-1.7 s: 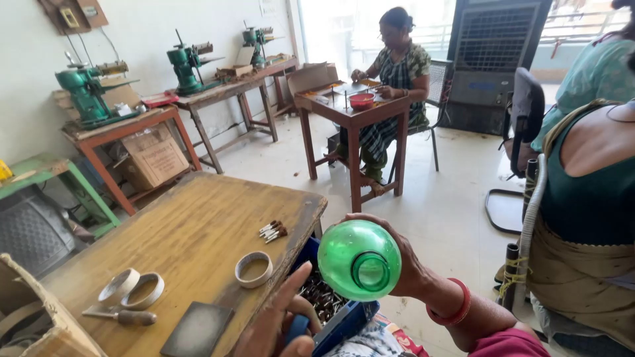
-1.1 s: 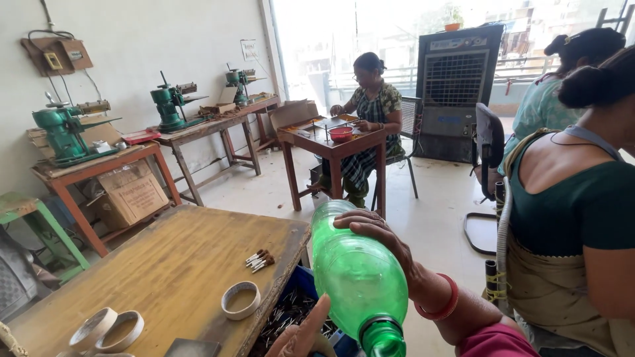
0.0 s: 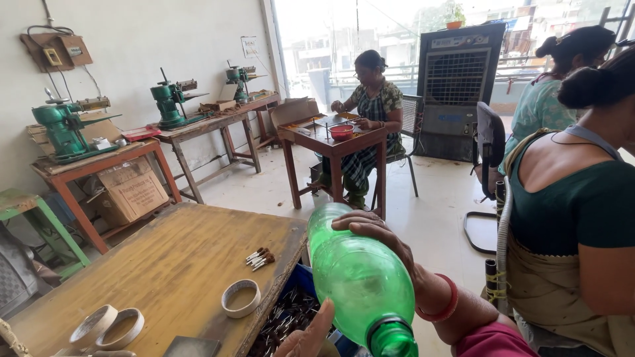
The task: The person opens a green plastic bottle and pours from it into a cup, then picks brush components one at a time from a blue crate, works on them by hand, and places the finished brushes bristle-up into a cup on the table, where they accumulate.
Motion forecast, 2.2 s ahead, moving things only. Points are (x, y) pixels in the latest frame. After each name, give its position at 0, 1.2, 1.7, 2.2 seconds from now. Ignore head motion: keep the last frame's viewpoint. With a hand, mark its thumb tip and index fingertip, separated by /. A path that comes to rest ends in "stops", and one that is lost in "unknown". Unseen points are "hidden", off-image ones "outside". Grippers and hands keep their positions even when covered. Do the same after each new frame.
green plastic bottle: (358, 273) (356, 260) (356, 263) (339, 282)
left hand: (299, 336)/(329, 312) (314, 345)/(329, 319) (315, 341)/(327, 318) (316, 333)/(324, 335)
right hand: (353, 293)/(353, 228) (350, 263)/(360, 221) (349, 272)/(352, 223) (346, 300)/(333, 234)

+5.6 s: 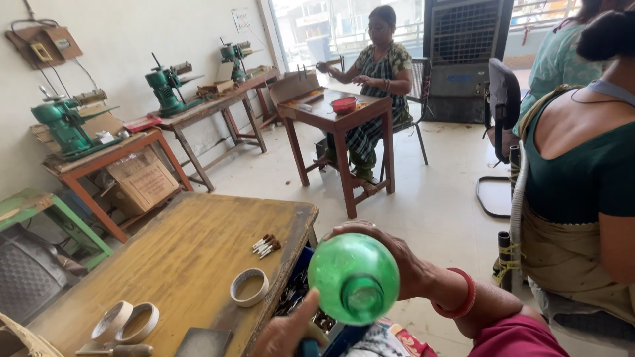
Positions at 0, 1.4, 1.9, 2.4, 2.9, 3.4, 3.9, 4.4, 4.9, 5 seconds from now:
green plastic bottle: (353, 276) (328, 322) (327, 326) (326, 327) (327, 329) (326, 328) (326, 329) stops
dark blue bottle cap: (309, 348) (306, 271) (306, 276) (303, 276) (307, 275) (300, 311) (308, 278) (303, 296) (305, 293) (300, 298)
left hand: outside/(268, 329) (306, 277)/(314, 262) (313, 285)/(314, 261) (312, 291)/(308, 262) (307, 296)/(317, 258) (312, 316)/(299, 255) (306, 294)/(312, 267) (317, 308)/(293, 280) (317, 308)/(302, 277) (313, 309)/(299, 286)
right hand: (353, 300)/(342, 232) (339, 352)/(313, 307) outside/(312, 313) outside/(311, 313) outside/(312, 317) outside/(311, 315) outside/(310, 315) outside/(309, 319) stops

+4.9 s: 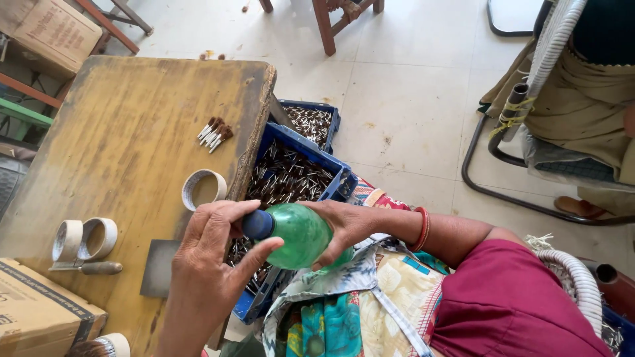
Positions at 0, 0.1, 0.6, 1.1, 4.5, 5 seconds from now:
green plastic bottle: (297, 236) (298, 235) (307, 225) (318, 126) hidden hidden
dark blue bottle cap: (258, 224) (255, 224) (275, 206) (266, 57) hidden hidden
left hand: (277, 240)/(252, 203) (274, 235)/(252, 207) (290, 223)/(279, 185) (284, 77)/(275, 37) unknown
right hand: (320, 272)/(280, 224) (317, 271)/(279, 222) (346, 240)/(287, 192) (371, 135)/(326, 136) (278, 153)/(279, 152) (284, 153)/(286, 151)

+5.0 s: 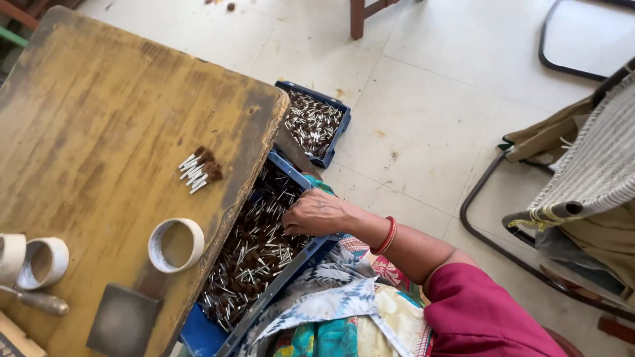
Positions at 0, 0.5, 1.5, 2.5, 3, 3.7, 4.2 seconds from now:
right hand: (287, 236)/(291, 230) (296, 240)/(297, 232) (304, 251)/(305, 243) (302, 257)/(301, 250) (298, 260)/(299, 253) (301, 260)/(302, 252) (304, 258)/(305, 253)

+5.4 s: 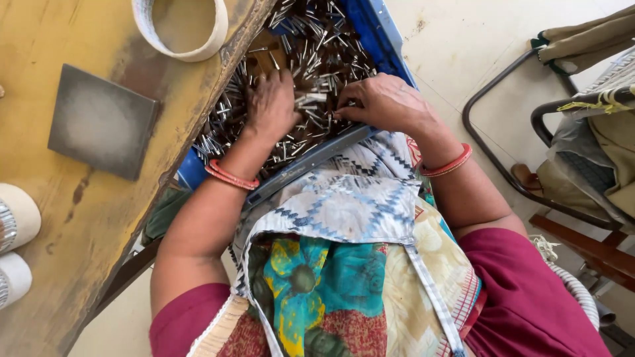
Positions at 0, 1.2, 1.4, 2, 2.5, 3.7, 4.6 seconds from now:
bunch of small brown-bristled brush heads: (308, 97) (282, 91) (275, 99) (313, 100) (308, 92) (280, 90) (277, 84)
left hand: (295, 116)/(286, 78) (303, 99)/(295, 80) (260, 61)/(279, 67) (325, 122)/(322, 100) (324, 113)/(311, 68) (288, 75)/(294, 64) (281, 67)/(299, 68)
right hand: (339, 117)/(343, 108) (284, 95)/(274, 81) (280, 91)/(275, 77) (337, 155)/(355, 145) (315, 114)/(308, 80) (280, 127)/(269, 80) (288, 121)/(284, 102)

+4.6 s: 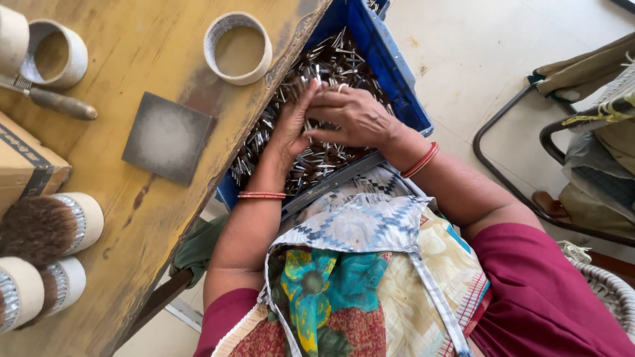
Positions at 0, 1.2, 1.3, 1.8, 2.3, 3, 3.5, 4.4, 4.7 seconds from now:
bunch of small brown-bristled brush heads: (304, 99) (312, 118) (309, 113) (302, 114) (311, 110) (307, 107) (305, 106) (302, 97) (302, 98)
left hand: (307, 87)/(321, 90) (324, 102)/(324, 96) (310, 91)/(319, 90) (297, 88)/(304, 88) (295, 80)/(319, 88) (330, 111)/(317, 97) (316, 91)/(313, 84) (320, 101)/(316, 91) (303, 84)/(306, 82)
right hand: (313, 126)/(311, 110) (332, 96)/(322, 86) (326, 102)/(319, 89) (316, 137)/(297, 88) (319, 125)/(311, 109) (319, 123)/(308, 109) (316, 108)/(313, 92) (318, 109)/(310, 98) (321, 104)/(312, 94)

